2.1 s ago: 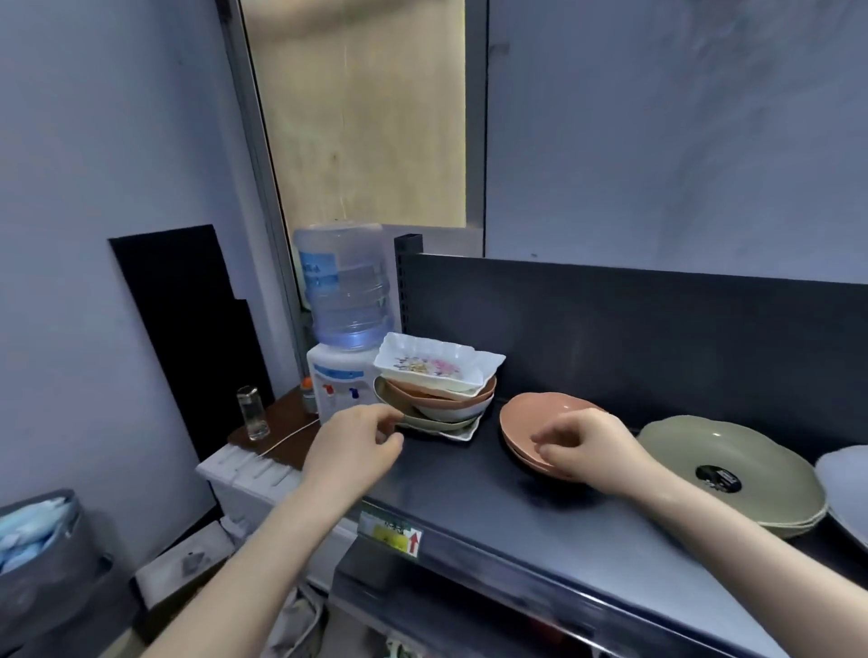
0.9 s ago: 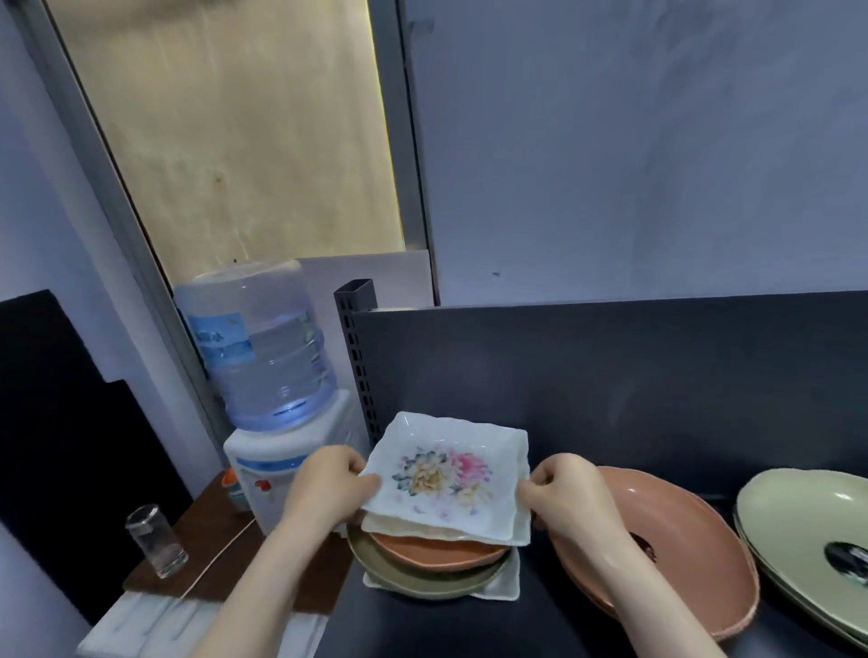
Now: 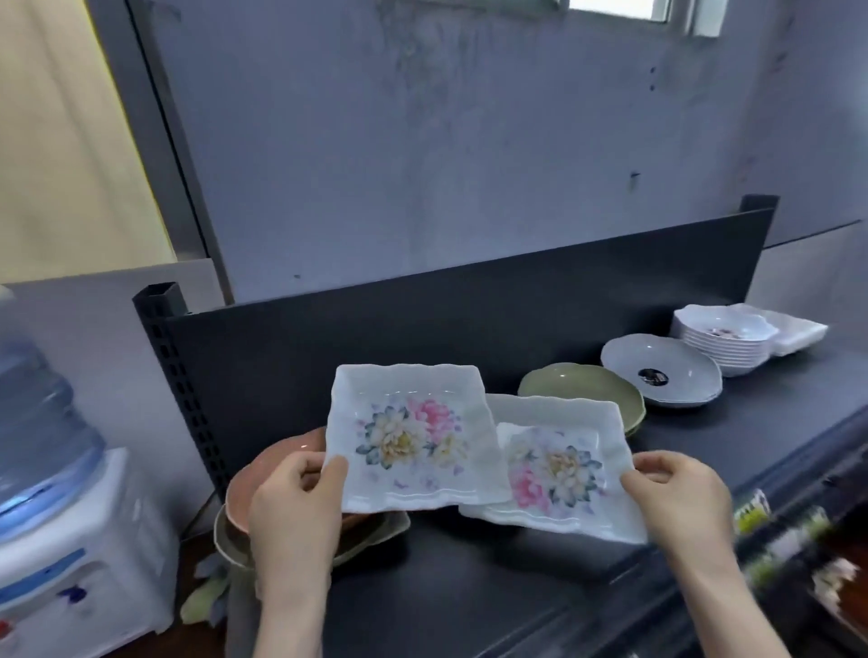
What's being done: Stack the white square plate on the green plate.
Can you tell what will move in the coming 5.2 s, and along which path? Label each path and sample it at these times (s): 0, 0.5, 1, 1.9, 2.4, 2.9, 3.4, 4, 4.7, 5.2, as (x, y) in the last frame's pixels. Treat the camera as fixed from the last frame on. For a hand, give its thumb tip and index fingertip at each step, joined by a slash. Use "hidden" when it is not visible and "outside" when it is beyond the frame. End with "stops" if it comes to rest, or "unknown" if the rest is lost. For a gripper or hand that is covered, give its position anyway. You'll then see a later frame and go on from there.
white square floral plate: (412, 436) (585, 443) (796, 402) (776, 306) (746, 298) (744, 297) (759, 307) (783, 306) (770, 320) (789, 319)
white square floral plate: (556, 469) (733, 509) outside outside (835, 347) (774, 320) (761, 329) (816, 333) hidden hidden
left hand: (335, 457)/(345, 470) (507, 443)/(520, 456) (720, 398)/(732, 407) (734, 310)/(740, 313) (712, 304)/(720, 304) (728, 303)/(732, 303) (747, 314)/(755, 313) (769, 311)/(778, 305) (747, 321)/(736, 316) (785, 369)/(770, 361)
right hand: (624, 471)/(620, 466) (839, 540)/(825, 529) outside outside outside (823, 302)/(811, 303) (800, 316)/(803, 319) (823, 304)/(815, 289) (803, 306)/(785, 299) (776, 333)/(755, 325)

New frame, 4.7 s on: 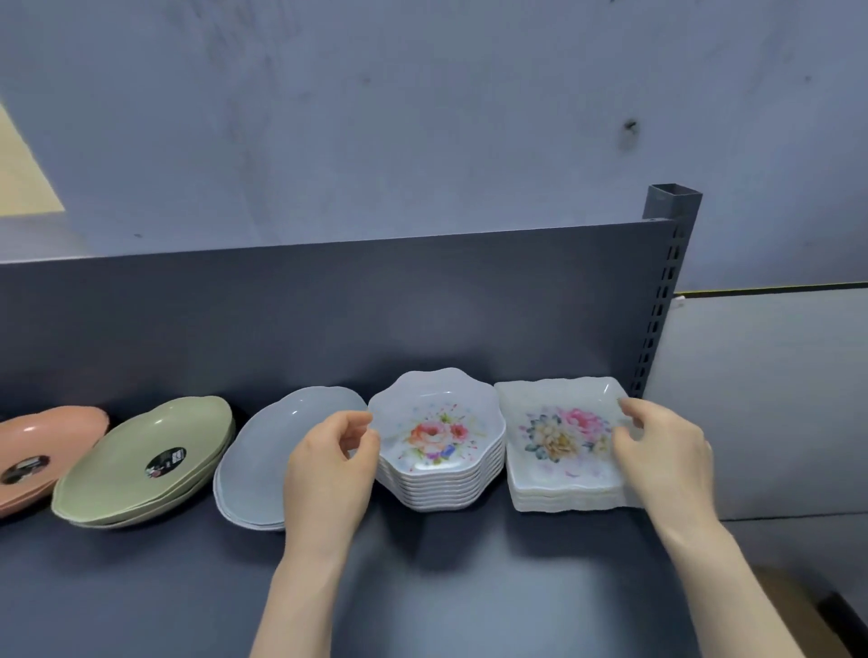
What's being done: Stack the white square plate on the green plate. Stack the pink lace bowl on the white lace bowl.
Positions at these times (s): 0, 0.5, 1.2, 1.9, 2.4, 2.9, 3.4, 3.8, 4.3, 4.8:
white square floral plate: (567, 434) (557, 451) stops
pink scalloped plate: hidden outside outside outside outside outside outside outside (8, 502) (117, 576)
white scalloped floral bowl: hidden outside outside outside outside outside outside outside outside (37, 429)
left hand: (369, 430)/(373, 415) (211, 548)/(215, 522) outside outside outside outside outside outside outside outside
right hand: (626, 432)/(622, 405) (397, 471)/(383, 442) outside outside outside outside outside outside outside outside

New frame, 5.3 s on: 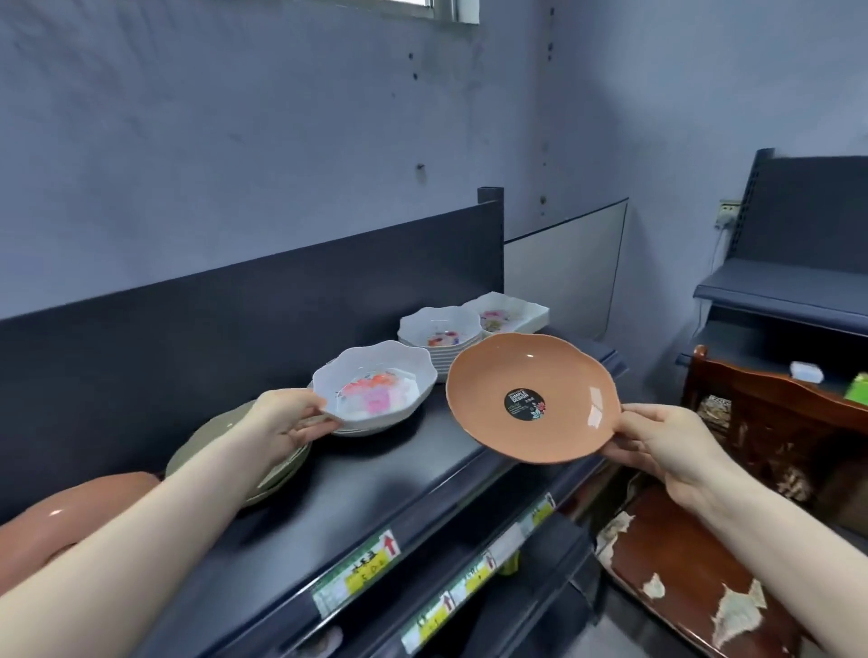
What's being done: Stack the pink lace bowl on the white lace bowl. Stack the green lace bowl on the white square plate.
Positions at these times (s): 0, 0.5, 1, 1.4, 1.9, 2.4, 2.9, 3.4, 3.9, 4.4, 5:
pink scalloped plate: (532, 397) (544, 350) (523, 292) (498, 283) (467, 285) (405, 314) (248, 416) (133, 532) (55, 499) (82, 545) (27, 566)
white scalloped floral bowl: (373, 385) (417, 331) (429, 325) (442, 325) stops
left hand: (323, 409)/(328, 398) (383, 345)/(387, 336) (400, 330)/(398, 330) (408, 329)/(409, 336) (422, 341)/(422, 351) (361, 406)/(354, 406) (31, 655)/(27, 637) outside outside outside outside
right hand: (601, 421)/(593, 414) (598, 363)/(592, 359) (567, 302)/(562, 300) (544, 286)/(539, 281) (514, 288)/(509, 285) (456, 311)/(453, 307) (325, 394)/(315, 391) (224, 488)/(209, 489) (141, 464)/(126, 463) (132, 479)/(126, 486) outside

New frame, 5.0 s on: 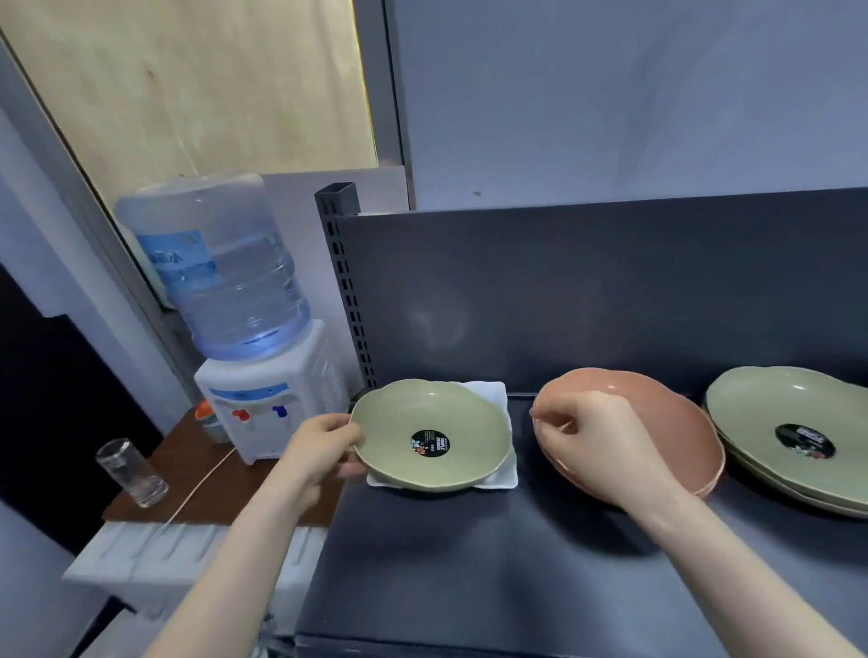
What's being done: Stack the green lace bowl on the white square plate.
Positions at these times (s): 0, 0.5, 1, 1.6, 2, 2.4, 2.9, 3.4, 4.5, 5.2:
green scalloped plate: (430, 434) (368, 380) (383, 375) (552, 384) (828, 412) outside outside outside outside outside
white square floral plate: (488, 441) (443, 441) (458, 477) (767, 546) outside outside outside outside outside outside
left hand: (360, 440)/(370, 426) (290, 409)/(290, 389) (300, 409)/(298, 387) (494, 418)/(484, 391) (834, 474)/(792, 431) outside outside outside outside outside
right hand: (549, 425)/(531, 428) (520, 469)/(517, 482) (539, 489)/(528, 483) outside outside unknown

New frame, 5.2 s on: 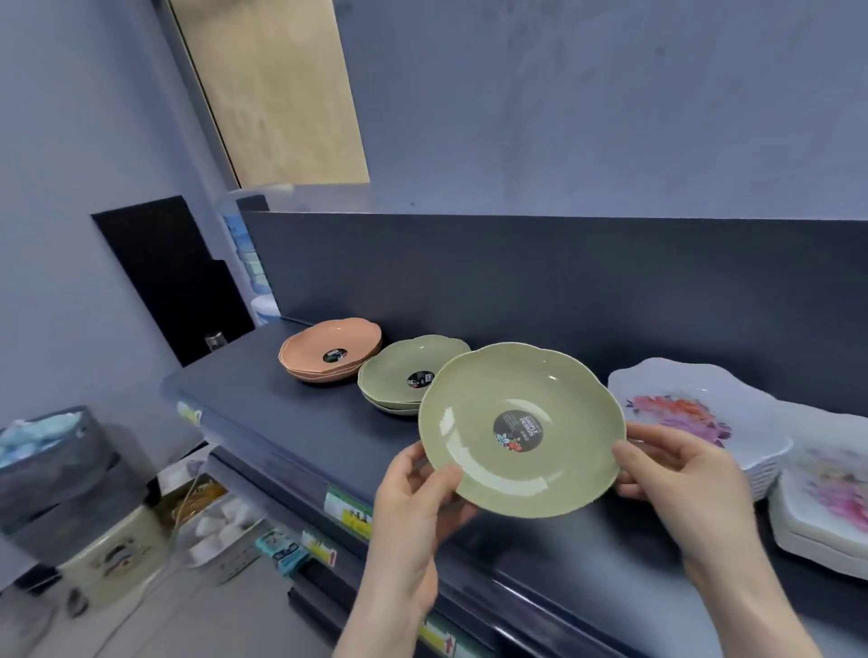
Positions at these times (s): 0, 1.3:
green scalloped plate: (522, 429) (410, 367)
left hand: (455, 467)/(445, 437) (354, 381)/(365, 385)
right hand: (614, 448)/(611, 430) (480, 370)/(482, 375)

